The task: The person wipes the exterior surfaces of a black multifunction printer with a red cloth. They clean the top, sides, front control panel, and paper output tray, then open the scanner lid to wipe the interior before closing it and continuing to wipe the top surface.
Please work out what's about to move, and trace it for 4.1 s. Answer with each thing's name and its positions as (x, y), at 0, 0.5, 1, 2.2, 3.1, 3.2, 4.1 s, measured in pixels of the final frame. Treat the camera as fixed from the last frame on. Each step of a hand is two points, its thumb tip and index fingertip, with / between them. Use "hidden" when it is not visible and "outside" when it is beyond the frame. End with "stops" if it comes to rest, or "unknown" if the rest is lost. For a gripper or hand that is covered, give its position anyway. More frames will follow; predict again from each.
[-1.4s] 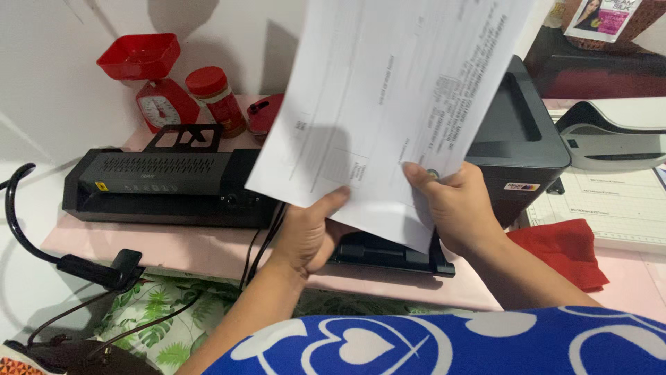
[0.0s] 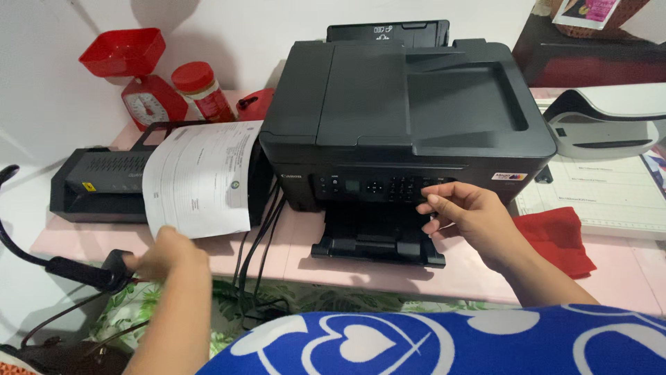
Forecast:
red cloth: (556, 240) (558, 246) (575, 225) (437, 83) (421, 58) (438, 55) (534, 107)
left hand: (172, 237)/(137, 250) (332, 120)/(313, 74) (383, 143)/(379, 76) (365, 112)/(355, 76) (354, 97)/(339, 76) (353, 97)/(337, 78) (341, 84)/(328, 66)
right hand: (436, 198)/(427, 194) (471, 230)/(505, 220) (580, 209)/(586, 209) (418, 101)/(415, 73) (431, 70)/(419, 52) (453, 67)/(440, 49) (528, 112)/(531, 102)

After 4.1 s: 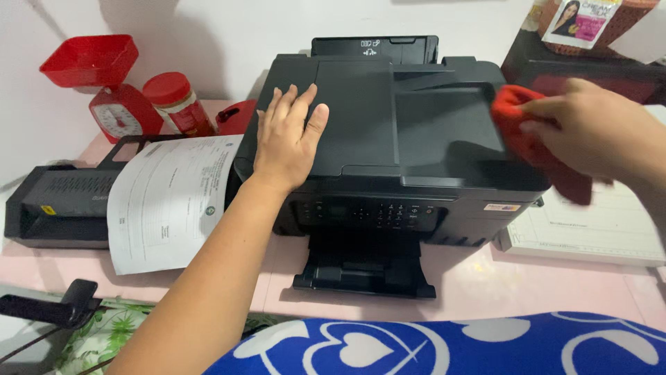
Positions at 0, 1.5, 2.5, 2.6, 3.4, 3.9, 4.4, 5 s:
red cloth: (531, 135) (443, 179) (511, 187) (510, 188) (484, 78) (434, 70) (458, 60) (418, 74)
left hand: (324, 109)/(311, 87) (315, 106)/(304, 93) (313, 104)/(309, 98) (308, 102)/(306, 97) (310, 106)/(286, 100) stops
right hand: (523, 139)/(526, 127) (448, 159)/(456, 158) (507, 197)/(525, 169) (501, 205)/(520, 179) (483, 79)/(488, 60) (430, 63)/(420, 48) (441, 68)/(446, 49) (398, 103)/(389, 79)

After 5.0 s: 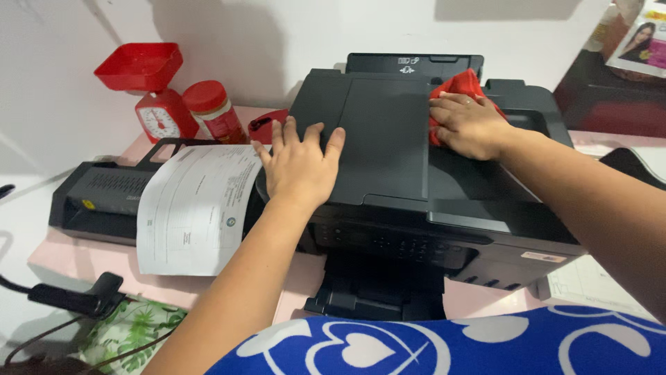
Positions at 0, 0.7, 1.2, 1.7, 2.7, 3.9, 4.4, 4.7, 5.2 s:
red cloth: (458, 102) (461, 131) (606, 166) (547, 153) (567, 195) (452, 269) (370, 242) (506, 292) (381, 164)
left hand: (339, 133)/(317, 126) (341, 136)/(318, 125) (341, 138)/(321, 128) (340, 135)/(318, 123) (344, 137)/(320, 125) (347, 142)/(321, 125) (351, 156)/(319, 125) (332, 151)/(323, 128) (355, 128)/(347, 110)
right hand: (433, 131)/(426, 104) (438, 162)/(436, 133) (630, 201)/(609, 161) (534, 160)/(543, 125) (563, 196)/(566, 177) (444, 261)/(457, 253) (365, 250)/(374, 233) (505, 252)/(509, 256) (405, 192)/(395, 142)

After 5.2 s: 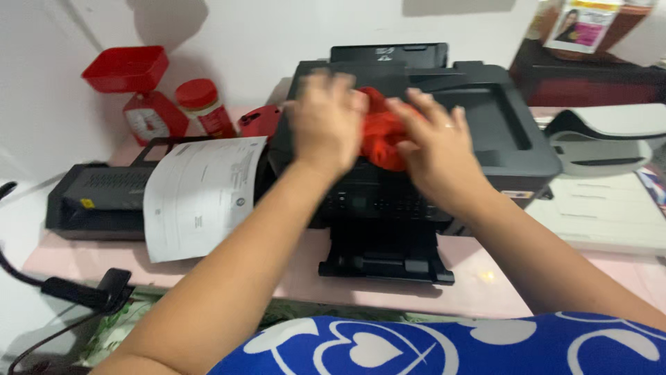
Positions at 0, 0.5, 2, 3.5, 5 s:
red cloth: (381, 128) (388, 87) (307, 105) (331, 114) (297, 145)
left hand: (356, 100)/(345, 87) (410, 111)/(412, 88) (319, 122)/(322, 101) (347, 121)/(343, 97) (321, 144)/(314, 123)
right hand: (404, 147)/(394, 104) (452, 132)/(458, 111) (445, 139)/(455, 116) (449, 145)/(454, 128) (455, 149)/(460, 136)

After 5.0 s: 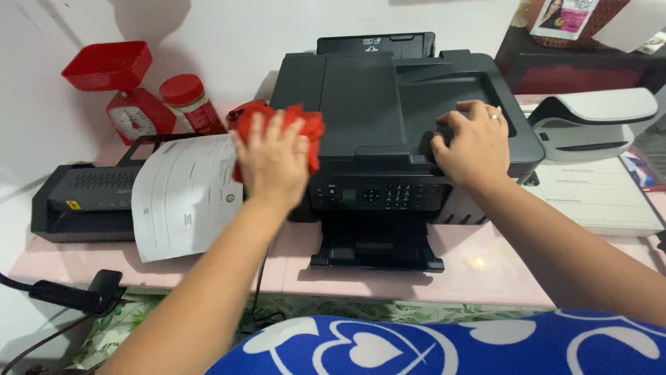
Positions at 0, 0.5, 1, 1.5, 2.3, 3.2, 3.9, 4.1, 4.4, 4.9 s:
red cloth: (281, 138) (319, 143) (376, 142) (311, 142) (396, 145) (428, 184) (405, 186) (403, 186) (319, 185) (343, 95)
left hand: (305, 136)/(297, 115) (337, 166)/(338, 134) (393, 163)/(412, 139) (329, 170)/(335, 139) (397, 163)/(421, 150) (450, 200)/(459, 179) (419, 196)/(427, 175) (416, 192)/(428, 171) (331, 186)/(344, 169) (346, 107)/(328, 80)
right hand: (437, 137)/(441, 124) (437, 132)/(440, 120) (437, 134)/(441, 121) (439, 134)/(444, 118) (473, 118)/(477, 100) (472, 123)/(473, 106) (473, 120)/(474, 103) (473, 120)/(474, 103) (472, 119)/(472, 103) (469, 121)/(469, 105)

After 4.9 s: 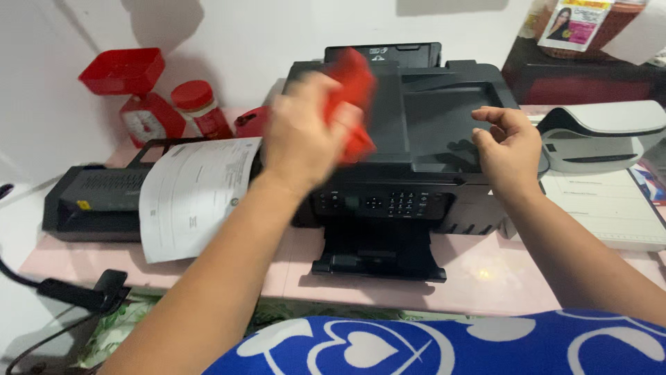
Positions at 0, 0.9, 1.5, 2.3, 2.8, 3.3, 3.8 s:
red cloth: (349, 104) (377, 74) (397, 118) (319, 69) (290, 96) (245, 180) (288, 106)
left hand: (350, 115)/(333, 88) (387, 71)/(382, 54) (416, 141)/(416, 113) (331, 67)/(312, 57) (296, 94)/(273, 92) (241, 149)/(247, 157) (290, 109)/(279, 87)
right hand: (476, 132)/(475, 116) (469, 137)/(465, 123) (467, 138)/(462, 124) (466, 138)/(459, 125) stops

